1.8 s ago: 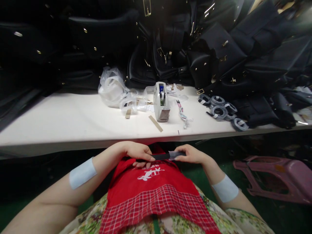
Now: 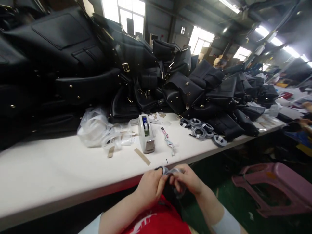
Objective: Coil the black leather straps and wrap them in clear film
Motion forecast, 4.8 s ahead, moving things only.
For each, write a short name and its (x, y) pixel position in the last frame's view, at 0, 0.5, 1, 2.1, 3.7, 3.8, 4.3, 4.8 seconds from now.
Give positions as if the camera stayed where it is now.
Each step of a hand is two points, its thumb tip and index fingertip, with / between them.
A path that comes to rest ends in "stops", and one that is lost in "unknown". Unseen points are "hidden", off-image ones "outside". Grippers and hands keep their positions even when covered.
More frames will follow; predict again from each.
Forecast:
black leather strap in clear film: (171, 174) (163, 184) (159, 170) (164, 172) (161, 172) (159, 174) (151, 164) (153, 167)
left hand: (166, 177)/(164, 185) (164, 172)/(167, 199) (160, 172)/(157, 171) (166, 180)/(162, 176) (161, 170)/(153, 185) (159, 167)/(155, 189) (145, 150)/(154, 162) (147, 159)/(150, 162)
right hand: (173, 175)/(169, 183) (169, 189)/(163, 172) (174, 187)/(165, 207) unknown

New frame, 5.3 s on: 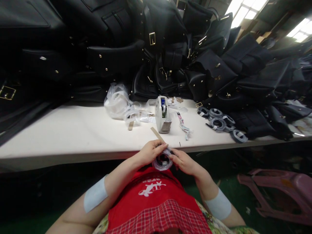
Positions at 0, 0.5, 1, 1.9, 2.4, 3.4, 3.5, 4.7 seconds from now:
black leather strap in clear film: (162, 160) (163, 178) (148, 180) (148, 179) (151, 178) (152, 178) (153, 179) (156, 154)
small paper strip: (157, 135) (157, 135) (154, 134) (152, 178) (154, 169) (152, 168) (152, 170) (149, 157)
left hand: (168, 145)/(166, 151) (166, 164)/(168, 164) (148, 161)/(154, 166) (144, 152)/(155, 166) (154, 167)/(157, 169) (155, 167)/(152, 170) (155, 168)/(153, 168) (155, 156)/(154, 154)
right hand: (167, 155)/(164, 156) (162, 175)/(163, 172) (158, 141)/(159, 139) (158, 176)/(162, 177) (154, 165)/(157, 167) (155, 163)/(153, 165) (156, 163)/(153, 166) (166, 147)/(160, 141)

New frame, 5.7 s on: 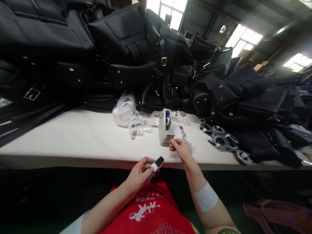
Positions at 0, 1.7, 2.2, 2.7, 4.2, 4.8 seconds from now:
black leather strap in clear film: (156, 165) (151, 158) (158, 167) (174, 155) (204, 135) (204, 135)
small paper strip: (155, 167) (151, 166) (157, 176) (171, 162) hidden hidden
clear film sleeve: hidden hidden hidden hidden (143, 139) (147, 161)
right hand: (170, 140)/(169, 144) (151, 166)/(145, 169) (151, 171)/(150, 171) (172, 162)/(171, 154) (157, 155)/(149, 154) (158, 143)/(152, 143)

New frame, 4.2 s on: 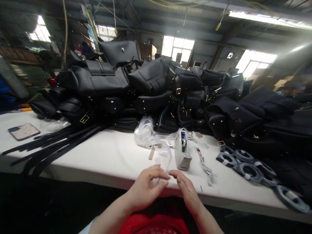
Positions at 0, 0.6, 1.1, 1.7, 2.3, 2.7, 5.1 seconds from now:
clear film sleeve: (163, 159) (167, 183) (163, 177) (170, 178) (158, 178) (155, 185) (74, 191)
right hand: (176, 178)/(168, 175) (177, 165)/(171, 164) (155, 203)/(151, 212) (169, 176)/(166, 172) (156, 196)/(160, 203) (156, 193)/(155, 191) unknown

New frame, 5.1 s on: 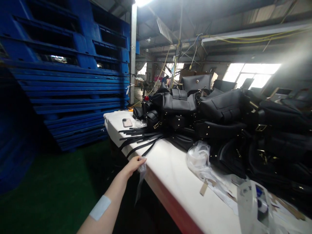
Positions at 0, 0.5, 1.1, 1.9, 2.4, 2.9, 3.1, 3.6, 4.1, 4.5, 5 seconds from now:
clear film sleeve: (141, 177) (158, 197) outside outside outside outside outside outside outside outside outside
black leather strap: (152, 146) (174, 163) (245, 219) outside outside outside outside (262, 208) (247, 210) (224, 208) outside

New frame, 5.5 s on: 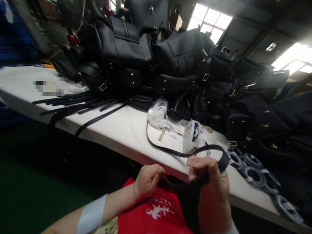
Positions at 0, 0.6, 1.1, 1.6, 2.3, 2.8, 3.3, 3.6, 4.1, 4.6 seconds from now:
clear film sleeve: (161, 175) (164, 172) (163, 172) (161, 176) (157, 171) (162, 172) (166, 171) (164, 171) (165, 167) (164, 164)
black leather strap: (223, 159) (199, 156) (191, 155) (192, 152) (189, 153) (189, 151) (186, 155) (181, 157) (176, 152) (186, 146)
left hand: (161, 172)/(164, 177) (165, 165)/(165, 176) (163, 165)/(162, 176) (161, 168)/(158, 180) (158, 164)/(157, 177) (163, 164)/(162, 178) (166, 164)/(164, 177) (164, 164)/(162, 177) (162, 161)/(161, 174) (163, 160)/(163, 173)
right hand: (215, 168)/(200, 169) (173, 160)/(162, 159) (178, 153)/(163, 158) unknown

